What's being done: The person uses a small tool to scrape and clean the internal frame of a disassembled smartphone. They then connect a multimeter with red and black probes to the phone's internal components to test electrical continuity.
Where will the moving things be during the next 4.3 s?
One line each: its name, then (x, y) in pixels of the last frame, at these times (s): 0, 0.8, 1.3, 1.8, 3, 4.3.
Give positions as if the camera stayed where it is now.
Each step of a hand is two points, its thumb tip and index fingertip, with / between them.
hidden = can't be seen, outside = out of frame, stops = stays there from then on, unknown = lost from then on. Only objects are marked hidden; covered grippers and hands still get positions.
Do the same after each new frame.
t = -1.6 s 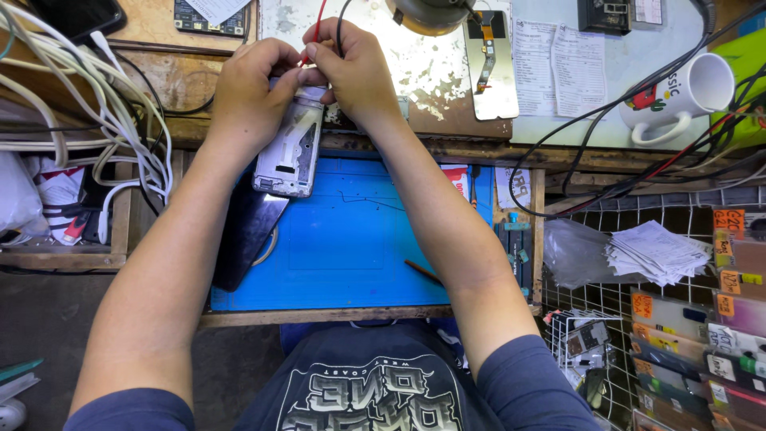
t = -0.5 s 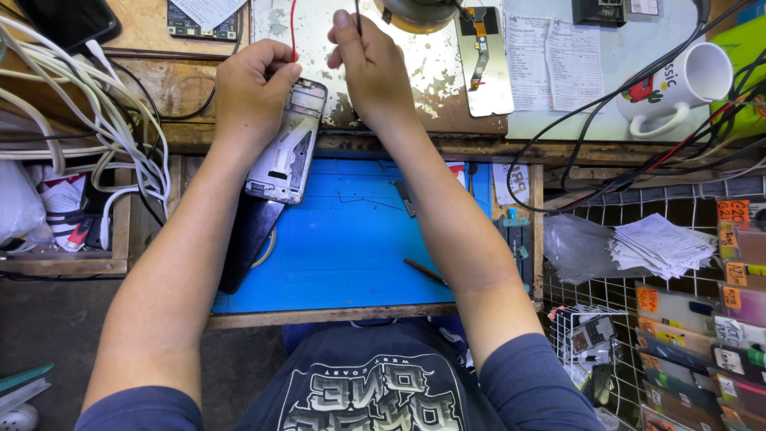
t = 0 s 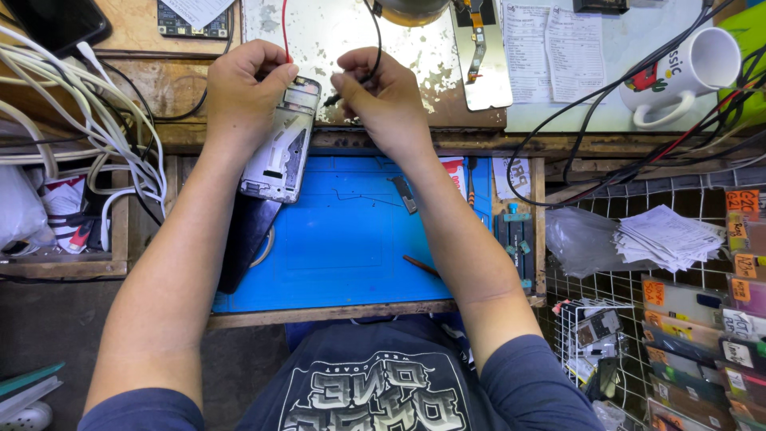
red multimeter probe: (288, 57) (286, 64) (281, 55) (270, 41) (272, 50) (271, 56)
black multimeter probe: (341, 93) (311, 74) (318, 62) (305, 53) (328, 66) (318, 63)
left hand: (293, 68)/(290, 67) (290, 48)/(291, 59) (289, 48)/(289, 51) (280, 38)/(275, 46) (279, 54)/(271, 57) (271, 65)/(267, 63)
right hand: (339, 76)/(338, 65) (295, 76)/(299, 68) (300, 58)/(308, 69) (289, 47)/(293, 67) (331, 53)/(328, 52) (311, 70)/(308, 58)

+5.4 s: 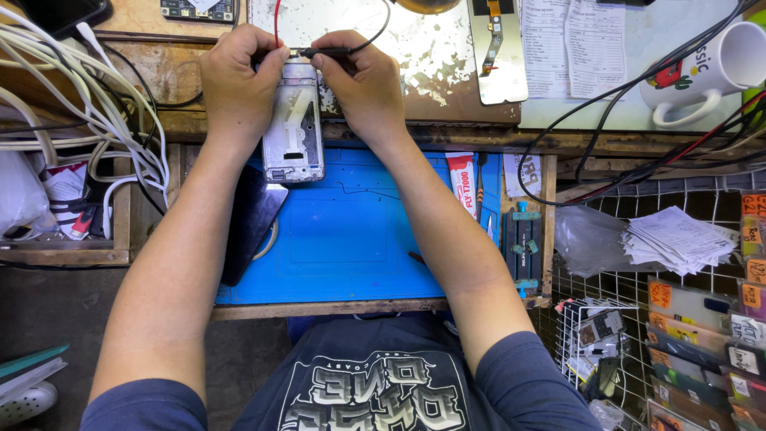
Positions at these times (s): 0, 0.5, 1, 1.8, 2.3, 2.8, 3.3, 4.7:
red multimeter probe: (279, 43) (279, 43) (279, 43) (282, 42) (279, 40) (281, 40) (280, 40) (283, 26)
black multimeter probe: (326, 51) (326, 51) (325, 53) (332, 48) (332, 48) (331, 49) (330, 50) (344, 36)
left hand: (279, 52)/(275, 49) (279, 51)/(275, 52) (278, 51)/(274, 51) (280, 53)/(277, 50) (283, 49)/(279, 48) (283, 49)/(277, 48) (282, 49)/(278, 47) (284, 34)/(284, 29)
right hand: (318, 59)/(316, 48) (318, 60)/(316, 49) (316, 59)/(316, 48) (323, 54)/(324, 42) (324, 56)/(324, 45) (319, 57)/(320, 46) (319, 57)/(320, 47) (329, 49)/(325, 33)

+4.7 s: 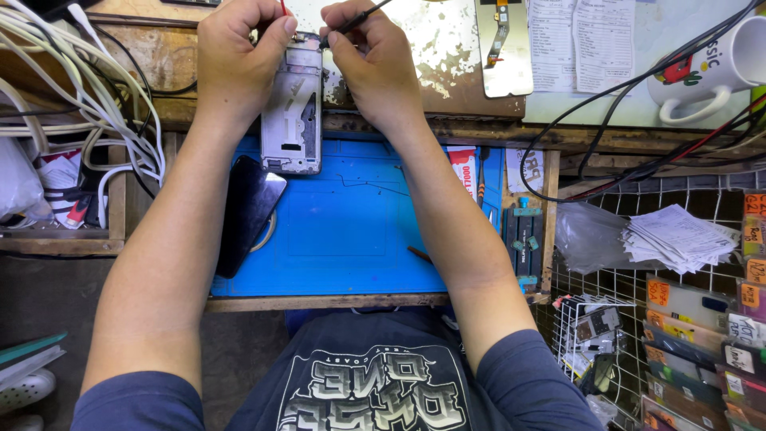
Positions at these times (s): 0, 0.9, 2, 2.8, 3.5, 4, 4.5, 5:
red multimeter probe: (285, 13) hidden (328, 38) (321, 38) (324, 38) (317, 38) stops
black multimeter probe: (347, 25) (305, 25) (284, 19) stops
left hand: (286, 22)/(285, 17) (281, 32)/(288, 27) (289, 37)/(288, 27) stops
right hand: (332, 39)/(328, 21) (307, 6)/(302, 13) (335, 38)/(328, 16) (326, 34)/(324, 21) (328, 37)/(327, 22) (327, 40)/(327, 29) unknown

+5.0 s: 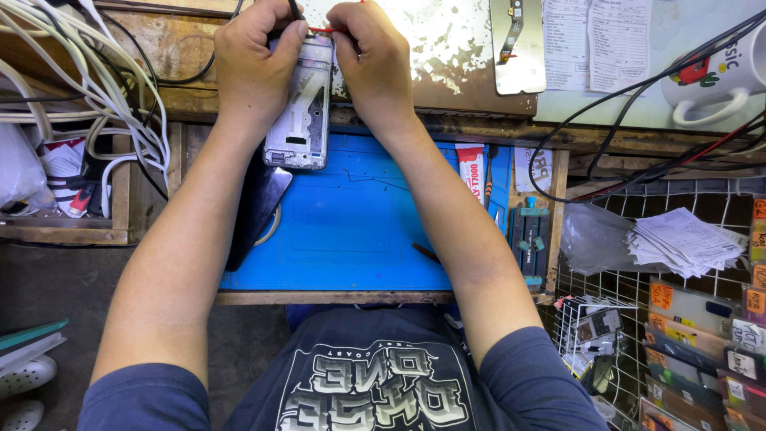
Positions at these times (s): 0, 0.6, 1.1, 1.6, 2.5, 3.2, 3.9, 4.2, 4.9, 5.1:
disassembled smartphone frame: (299, 102) (300, 102) (300, 98) (302, 95) (291, 202) (297, 229) (322, 232) (353, 214) (372, 223) (372, 225)
red multimeter probe: (326, 30) (326, 30) (344, 18) (325, 53) hidden (304, 113) stops
black multimeter probe: (294, 11) (296, 14) (298, 7) (323, 36) hidden (259, 117) stops
left hand: (300, 27)/(301, 11) (300, 26)/(302, 13) (300, 22)/(300, 7) (318, 53)/outside (272, 155)/(269, 137) (282, 190)/(280, 176) (310, 194)/(308, 180) (336, 184)/(331, 168) (343, 229)/(324, 215) (342, 231)/(325, 218)
right hand: (335, 31)/(336, 21) (336, 32)/(338, 24) (350, 8)/(346, 6) outside/(331, 14) unknown

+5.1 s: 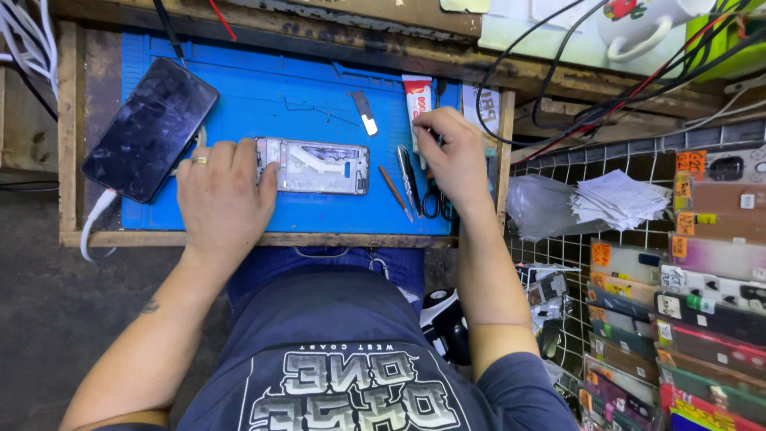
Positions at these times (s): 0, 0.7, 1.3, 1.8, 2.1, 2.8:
small black phone speaker module: (363, 113) (363, 113) (366, 109) (370, 113) (387, 98) (373, 97)
left hand: (276, 170)/(255, 153) (405, 295)/(392, 285) (419, 291)/(411, 282) (428, 280)/(428, 276) (409, 209)/(414, 197) (365, 114)/(360, 115)
right hand: (418, 127)/(419, 121) outside (366, 123)/(376, 110) (375, 122)/(373, 109) (396, 101)/(395, 95) (384, 97)/(381, 90)

